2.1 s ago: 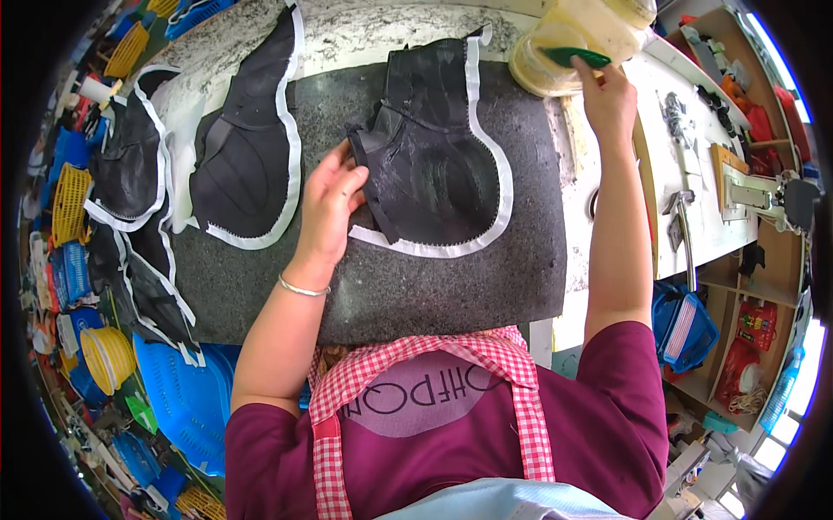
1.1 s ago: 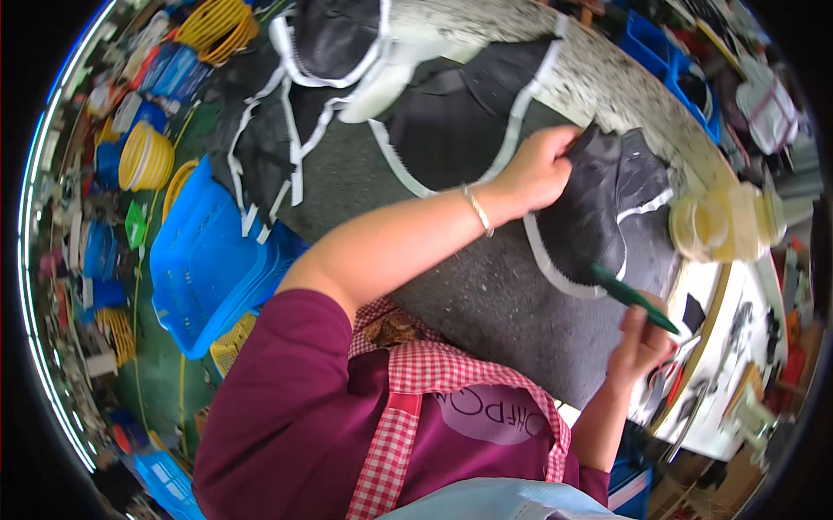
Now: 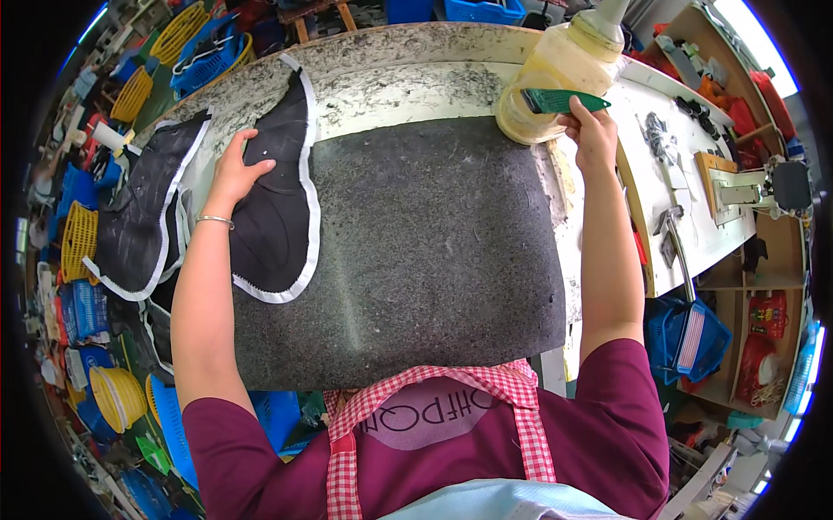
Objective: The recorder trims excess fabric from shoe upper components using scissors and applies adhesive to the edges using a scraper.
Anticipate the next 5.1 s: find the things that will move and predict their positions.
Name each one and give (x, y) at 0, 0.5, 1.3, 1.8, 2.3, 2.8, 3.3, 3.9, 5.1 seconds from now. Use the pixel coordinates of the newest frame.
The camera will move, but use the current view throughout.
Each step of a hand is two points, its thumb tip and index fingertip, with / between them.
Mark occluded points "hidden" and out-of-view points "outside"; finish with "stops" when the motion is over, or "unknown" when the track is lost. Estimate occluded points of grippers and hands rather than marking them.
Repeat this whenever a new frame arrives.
green plastic scraper: (565, 101) (550, 129) (477, 192) (500, 302) (567, 193) (558, 101) (565, 115) (450, 125) (439, 158)
black fabric piece with white trim: (276, 195) (421, 257) (436, 266) (441, 239) (443, 245) (445, 246) stops
left hand: (270, 162)/(253, 129) (407, 239)/(397, 189) (419, 243)/(404, 191) (417, 188)/(400, 142) (425, 193)/(415, 147) (417, 246)/(414, 213) (420, 253)/(414, 220) stops
right hand: (572, 99)/(570, 109) (562, 124)/(554, 130) (485, 193)/(485, 192) (507, 291)/(505, 286) (566, 202)/(564, 202) (564, 96)/(563, 103) (572, 112)/(569, 118) (450, 120)/(456, 124) (443, 164)/(449, 162)

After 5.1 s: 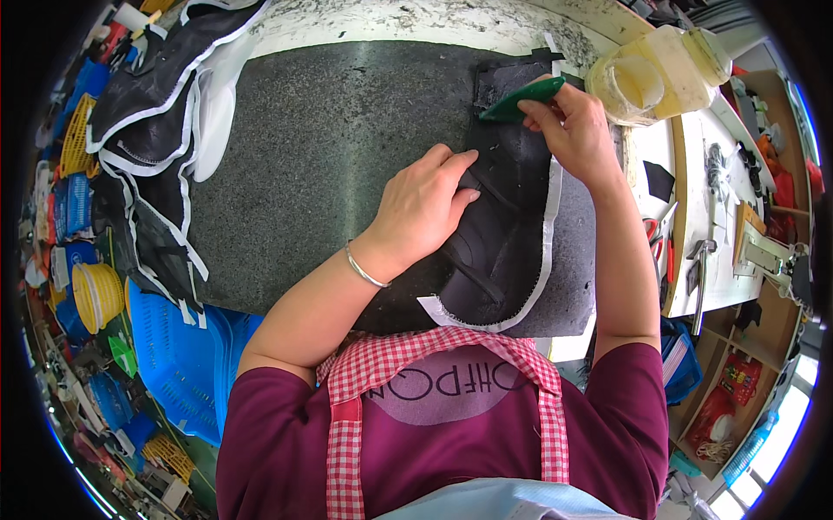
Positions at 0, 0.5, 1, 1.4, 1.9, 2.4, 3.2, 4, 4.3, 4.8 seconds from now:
green plastic scraper: (522, 99) (596, 104) (649, 91) (539, 146) (501, 199) (526, 165) (524, 225) (652, 86) (655, 89) (645, 71)
black fabric piece with white trim: (505, 201) (502, 198) (497, 197) (501, 202) (506, 188) (503, 195) (495, 199) (391, 71) (133, 143) (155, 85)
left hand: (468, 195)/(472, 155) (457, 169)/(436, 130) (393, 212)/(423, 233) (435, 211)/(437, 216) (445, 232)/(453, 206) (444, 241)/(459, 204) (420, 191)/(456, 156) (258, 57)/(276, 7) (66, 171)/(59, 142) (141, 387)/(130, 359)
right hand: (525, 107)/(531, 107) (611, 108)/(606, 106) (659, 92)/(655, 101) (550, 140)/(545, 144) (502, 202)/(504, 198) (525, 172)/(529, 168) (540, 241)/(531, 231) (668, 88)/(694, 96) (651, 96)/(689, 96) (318, 199)/(300, 154)

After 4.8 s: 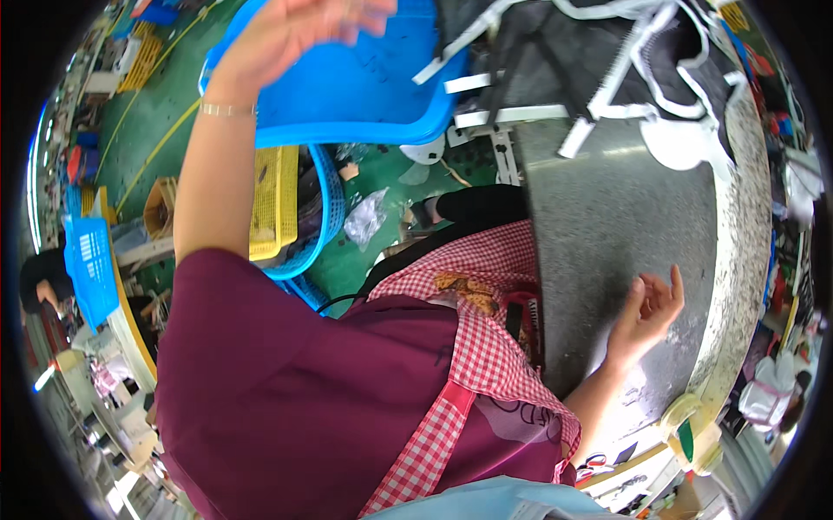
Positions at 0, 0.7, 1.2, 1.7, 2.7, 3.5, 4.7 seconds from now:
yellow rectangular plastic basket: (271, 201) (263, 200) (204, 191) (108, 203) (782, 237) (772, 248) (772, 248)
left hand: (345, 11)/outside (299, 222)/(276, 218) (180, 230)/(188, 245) (149, 247)/(150, 229) (718, 158)/(728, 174) (525, 233)/(533, 226) (437, 250)/(438, 233)
right hand: (643, 283)/(677, 270) (589, 239)/(601, 221) (600, 239)/(606, 228) (603, 244)/(610, 230) (635, 421)/(640, 419) (626, 267)/(639, 248) (634, 213)/(660, 197)

